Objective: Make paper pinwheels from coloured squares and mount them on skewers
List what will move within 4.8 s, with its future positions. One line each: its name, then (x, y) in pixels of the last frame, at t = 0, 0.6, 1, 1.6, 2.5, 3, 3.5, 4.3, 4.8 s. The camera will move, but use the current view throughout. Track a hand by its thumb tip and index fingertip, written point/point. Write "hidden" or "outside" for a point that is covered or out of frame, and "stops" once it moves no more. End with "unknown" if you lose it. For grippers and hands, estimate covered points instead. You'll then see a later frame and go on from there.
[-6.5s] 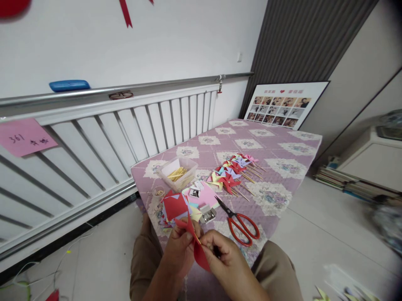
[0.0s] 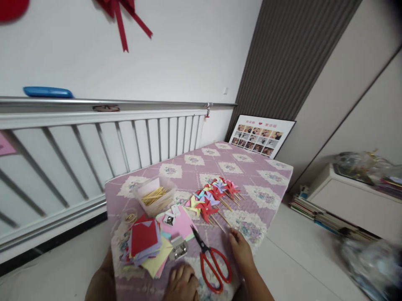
red paper square: (144, 237) (144, 237) (144, 237) (145, 232) (128, 219) (151, 258) (154, 276) (156, 285) (156, 294)
left hand: (194, 294)/(199, 289) outside (136, 257)/(141, 247) (139, 248)/(140, 234) (118, 226)/(125, 224) (137, 263)/(137, 262) (140, 278)/(144, 273) (145, 293)/(143, 291) (142, 276)/(145, 263)
right hand: (230, 233)/(227, 230) (189, 276)/(188, 262) (180, 277)/(179, 266) (179, 277)/(178, 267) (179, 276)/(178, 268) (178, 279)/(180, 266) (158, 283)/(163, 263) (169, 273)/(167, 285) (169, 277)/(172, 296)

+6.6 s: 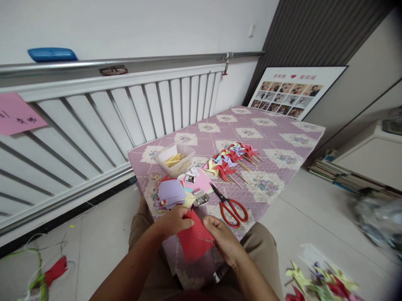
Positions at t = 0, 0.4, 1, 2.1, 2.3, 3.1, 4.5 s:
red paper square: (195, 237) (195, 238) (194, 223) (195, 235) (195, 233) (196, 234) (196, 212)
left hand: (191, 224)/(193, 225) (191, 225)/(193, 227) (189, 212)/(190, 210) (191, 220)/(191, 219) (189, 218)/(190, 216) (188, 225)/(186, 228) (192, 220)/(191, 217)
right hand: (202, 218)/(203, 228) (200, 220)/(204, 230) (199, 220)/(197, 221) (199, 220)/(197, 224) (198, 223)/(194, 221) (199, 230)/(198, 229) (191, 224)/(191, 225)

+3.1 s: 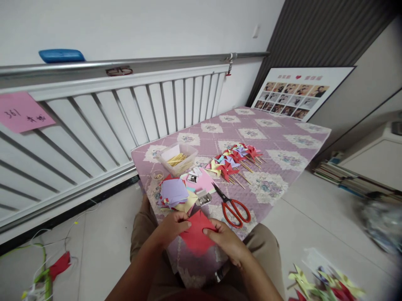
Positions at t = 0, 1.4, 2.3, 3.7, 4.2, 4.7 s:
red paper square: (199, 232) (199, 210) (196, 213) (179, 208) stops
red-handled scissors: (229, 203) (229, 203) (229, 203) (228, 205) (223, 245) (210, 257)
left hand: (191, 223)/(189, 226) (195, 218)/(194, 216) (193, 217)/(195, 217) (180, 212)/(177, 214) (183, 211)/(183, 217) (184, 210)/(182, 211)
right hand: (202, 228)/(201, 228) (194, 222)/(194, 223) (193, 226)/(192, 224) (233, 214)/(231, 215) (223, 248)/(211, 235) (213, 268)/(200, 249)

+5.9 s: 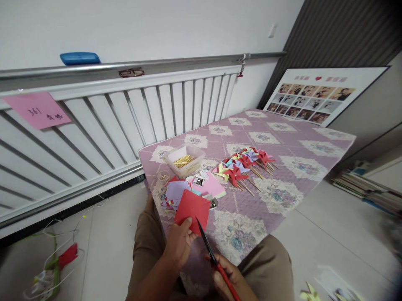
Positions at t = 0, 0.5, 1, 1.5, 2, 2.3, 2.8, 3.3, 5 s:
red paper square: (192, 212) (194, 213) (194, 213) (194, 212) (189, 213) (204, 233) (210, 237) (215, 228) (204, 213)
red-handled scissors: (217, 266) (218, 266) (217, 264) (217, 264) (239, 264) (242, 242) (236, 244) (239, 237) hidden
left hand: (194, 216)/(191, 218) (195, 217)/(191, 216) (195, 217)/(192, 218) (195, 217)/(191, 222) (188, 215)/(188, 214) (195, 234)/(194, 239) (203, 230)/(207, 227) (202, 229)/(205, 227) (204, 215)/(198, 216)
right hand: (213, 275)/(202, 258) (212, 273)/(202, 259) (212, 274)/(205, 260) (212, 280)/(205, 258) (244, 276)/(225, 256) (233, 243)/(232, 229) (219, 238)/(221, 233) (224, 231)/(224, 225) unknown

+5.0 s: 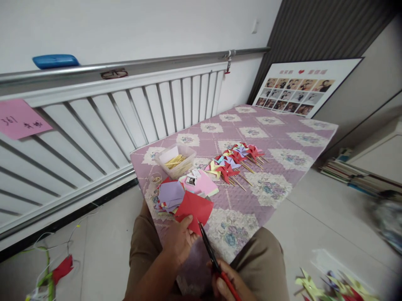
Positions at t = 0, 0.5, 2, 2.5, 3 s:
red paper square: (194, 212) (196, 214) (186, 212) (200, 237) (205, 228)
red-handled scissors: hidden (218, 268) (229, 267) (229, 242) (231, 239)
left hand: (194, 215)/(189, 216) (195, 217)/(190, 215) (186, 216)/(183, 216) (187, 237)/(184, 224) (193, 228)/(200, 223)

